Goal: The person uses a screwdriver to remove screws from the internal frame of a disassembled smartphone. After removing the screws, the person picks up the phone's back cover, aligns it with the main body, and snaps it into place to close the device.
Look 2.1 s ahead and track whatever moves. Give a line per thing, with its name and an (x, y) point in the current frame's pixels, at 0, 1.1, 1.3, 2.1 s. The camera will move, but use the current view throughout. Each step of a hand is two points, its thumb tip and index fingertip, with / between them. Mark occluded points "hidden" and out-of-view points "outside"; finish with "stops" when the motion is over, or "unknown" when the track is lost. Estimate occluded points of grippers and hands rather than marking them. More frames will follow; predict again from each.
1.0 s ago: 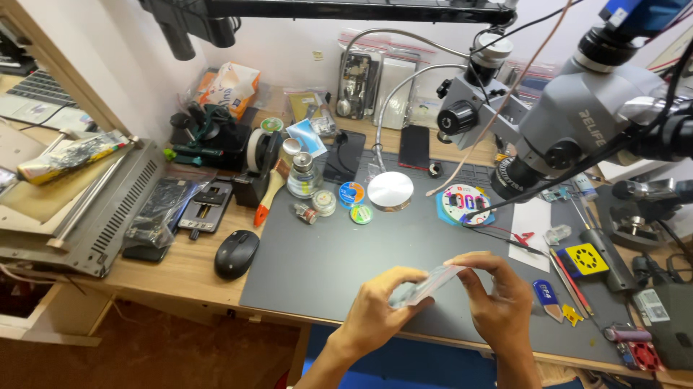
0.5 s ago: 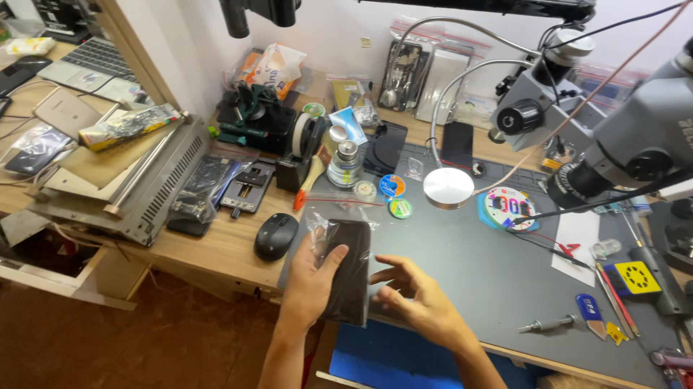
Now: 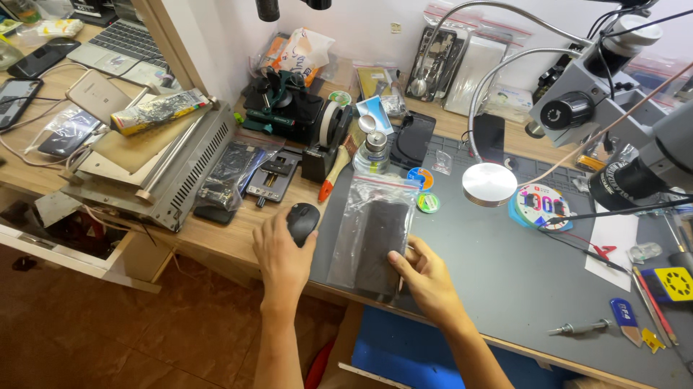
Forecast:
black phone panel in clear zip bag: (377, 240) (294, 224) stops
black computer mouse: (300, 224) (375, 226) stops
left hand: (314, 233)/(291, 209) (390, 239)/(366, 208) (399, 236)/(366, 206) (396, 235)/(369, 205)
right hand: (393, 253)/(387, 238) (438, 174)/(438, 170) (423, 154)/(433, 150) (388, 141)/(437, 134)

